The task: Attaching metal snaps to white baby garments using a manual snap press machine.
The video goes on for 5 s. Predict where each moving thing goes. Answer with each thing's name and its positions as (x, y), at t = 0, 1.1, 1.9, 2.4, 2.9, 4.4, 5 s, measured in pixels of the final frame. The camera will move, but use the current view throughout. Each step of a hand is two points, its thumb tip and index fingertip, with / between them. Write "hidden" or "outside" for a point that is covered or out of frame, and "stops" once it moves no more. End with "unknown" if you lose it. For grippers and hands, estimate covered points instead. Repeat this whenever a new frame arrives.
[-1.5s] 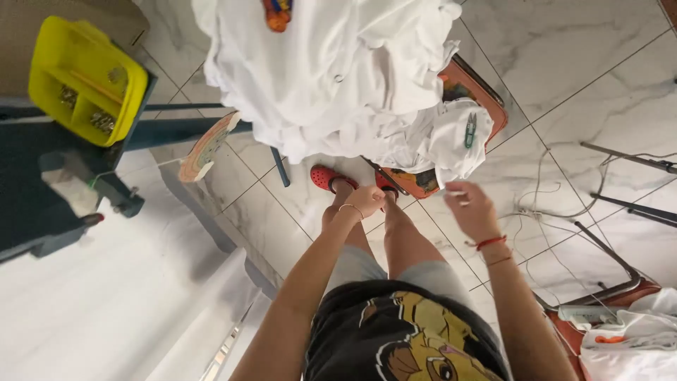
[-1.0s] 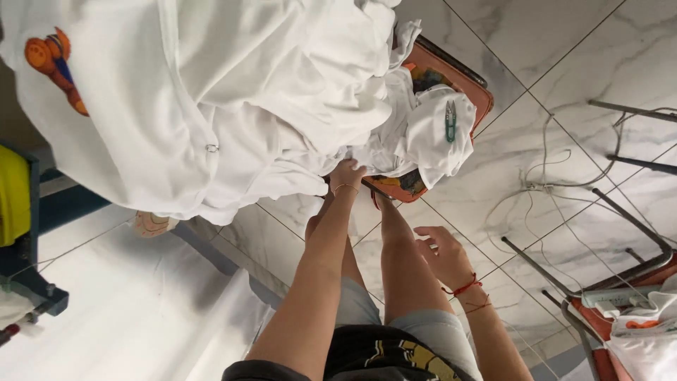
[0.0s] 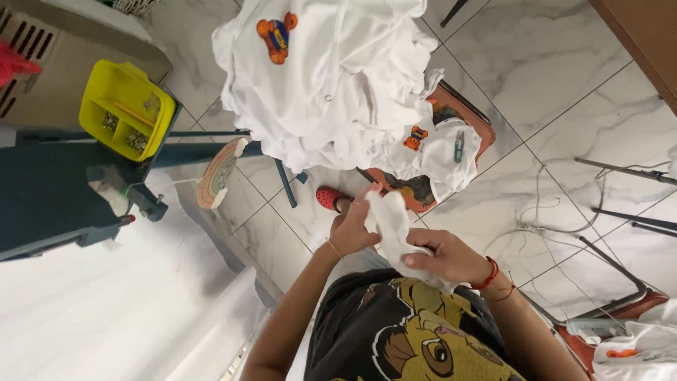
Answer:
small white baby garment: (397, 233) (193, 245) (125, 282) (126, 275) (135, 274) stops
left hand: (385, 234)/(386, 191) (145, 277)/(159, 281) (108, 292)/(128, 296) (113, 282)/(130, 296) (118, 283)/(136, 289) (119, 280)/(138, 292) (121, 283)/(138, 294)
right hand: (403, 263)/(398, 258) (224, 229)/(212, 213) (118, 109)/(122, 99) (100, 122)/(113, 103) (109, 135)/(116, 124) (146, 102)/(152, 96) (137, 110)/(140, 116)

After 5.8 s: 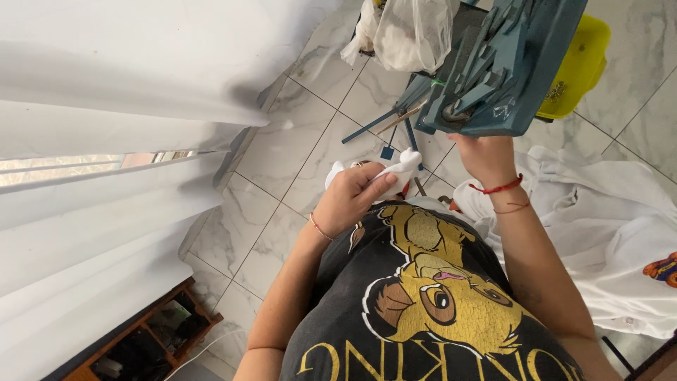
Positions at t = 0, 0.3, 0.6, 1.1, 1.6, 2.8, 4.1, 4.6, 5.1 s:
small white baby garment: (394, 174) (406, 185) (421, 164) (418, 178) (414, 176) (421, 165) (429, 184) (431, 192) (435, 192)
left hand: (393, 178)/(386, 192) (395, 209)/(393, 181) (359, 172)/(345, 170) (363, 191)/(356, 175) (354, 177)/(339, 174) (427, 199)/(414, 186) (412, 202)/(412, 197) (407, 196)/(402, 193) (409, 208)/(406, 201)
right hand: (446, 134)/(450, 116) (420, 199)/(422, 184) (470, 166)/(472, 139) (478, 202)/(493, 170) (479, 197)/(500, 195) (427, 190)/(426, 185) (459, 177)/(463, 171) (495, 205)/(472, 205) (488, 203)/(492, 194)

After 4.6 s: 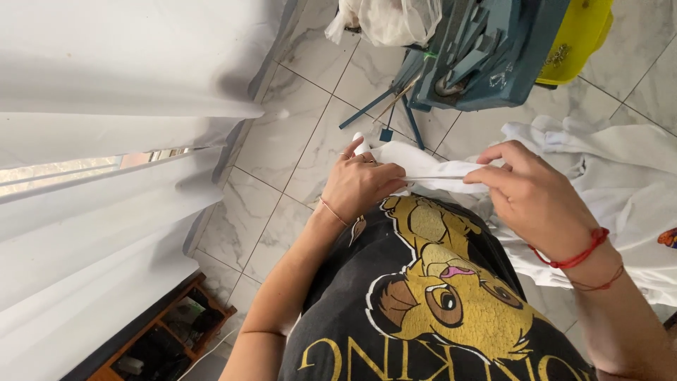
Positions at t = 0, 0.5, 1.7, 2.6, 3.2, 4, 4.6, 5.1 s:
small white baby garment: (428, 173) (432, 173) (434, 172) (427, 152) (391, 146) (424, 150) (416, 150) (422, 147)
left hand: (403, 179)/(399, 176) (406, 192)/(403, 184) (402, 191)/(395, 180) (427, 173)/(428, 164) (432, 162)/(433, 159) (434, 175)/(428, 170) (436, 175)/(425, 162) (423, 145)/(422, 150)
right hand: (496, 182)/(472, 183) (489, 181)/(492, 171) (488, 157)/(495, 156) (434, 166)/(444, 148) (453, 163)/(462, 150) (438, 170)/(441, 164) (437, 162)/(438, 160) (454, 144)/(454, 140)

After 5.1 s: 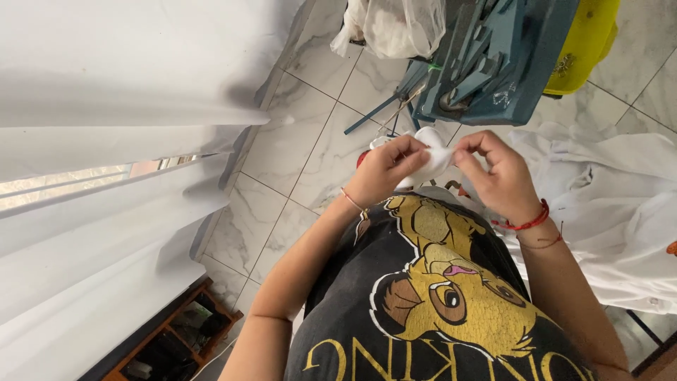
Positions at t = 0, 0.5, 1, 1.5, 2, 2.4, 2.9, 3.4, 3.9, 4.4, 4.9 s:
small white baby garment: (425, 157) (409, 114) (418, 124) (412, 122) (422, 131) (439, 160) (414, 135) (409, 144) (410, 131) (414, 135) (415, 133)
left hand: (426, 155)/(425, 159) (416, 112)/(415, 113) (418, 107)/(415, 110) (418, 108)/(415, 109) (423, 131)/(425, 119) (442, 145)/(441, 137) (436, 163)/(436, 156) (426, 154)/(425, 149) (421, 147)/(418, 153) stops
right hand: (457, 153)/(457, 149) (447, 110)/(448, 111) (447, 95)/(449, 102) (451, 116)/(455, 103) (451, 132)/(451, 128) (465, 121)/(473, 118) outside (471, 92)/(454, 77) (524, 50)/(532, 70) (550, 39)/(561, 42) (548, 42)/(552, 45)

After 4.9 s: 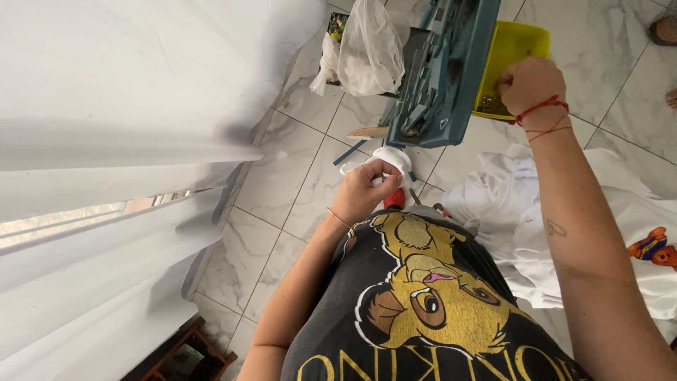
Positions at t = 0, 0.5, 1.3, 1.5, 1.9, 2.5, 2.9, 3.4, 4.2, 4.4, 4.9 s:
small white baby garment: (388, 162) (383, 168) (376, 163) (376, 164) (377, 163) (378, 165) (391, 170) (389, 153) (391, 159) (393, 155) (403, 181)
left hand: (398, 177)/(396, 183) (395, 181)/(394, 186) (394, 177)/(394, 177) (393, 176)/(395, 175) (393, 179)/(394, 177) (395, 178)/(396, 177) (391, 150)/(391, 149) (392, 139)/(390, 143) (392, 142)/(391, 145) (391, 142)/(388, 143) (392, 183)/(395, 176)
right hand: (501, 80)/(505, 83) (507, 71)/(503, 74) (434, 113)/(430, 113) (435, 118)/(431, 118) (424, 119)/(420, 120) (412, 140)/(407, 145) (400, 134)/(402, 125) (406, 133)/(409, 128) (411, 141)/(413, 152) (410, 126)/(411, 120) (421, 182)/(418, 167)

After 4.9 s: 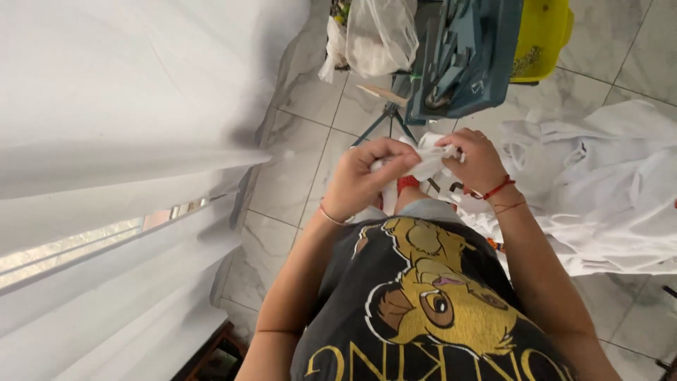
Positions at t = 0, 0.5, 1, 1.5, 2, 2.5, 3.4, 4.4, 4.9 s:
small white baby garment: (425, 159) (462, 180) (408, 171) (384, 165) (377, 163) (388, 165) (372, 154) (359, 177) (403, 155)
left hand: (419, 159)/(421, 151) (464, 197)/(443, 197) (414, 187)/(414, 173) (390, 173)/(383, 168) (395, 200)/(387, 178) (389, 177)/(386, 157) (375, 155)/(374, 150) (380, 233)/(362, 235) (409, 134)/(414, 131)
right hand: (441, 158)/(437, 143) (446, 159)/(447, 143) (473, 43)/(481, 50) (445, 97)/(434, 92) (430, 116)/(424, 100) (521, 28)/(527, 28) (412, 116)/(429, 93) (391, 157)/(394, 155) (425, 129)/(428, 129)

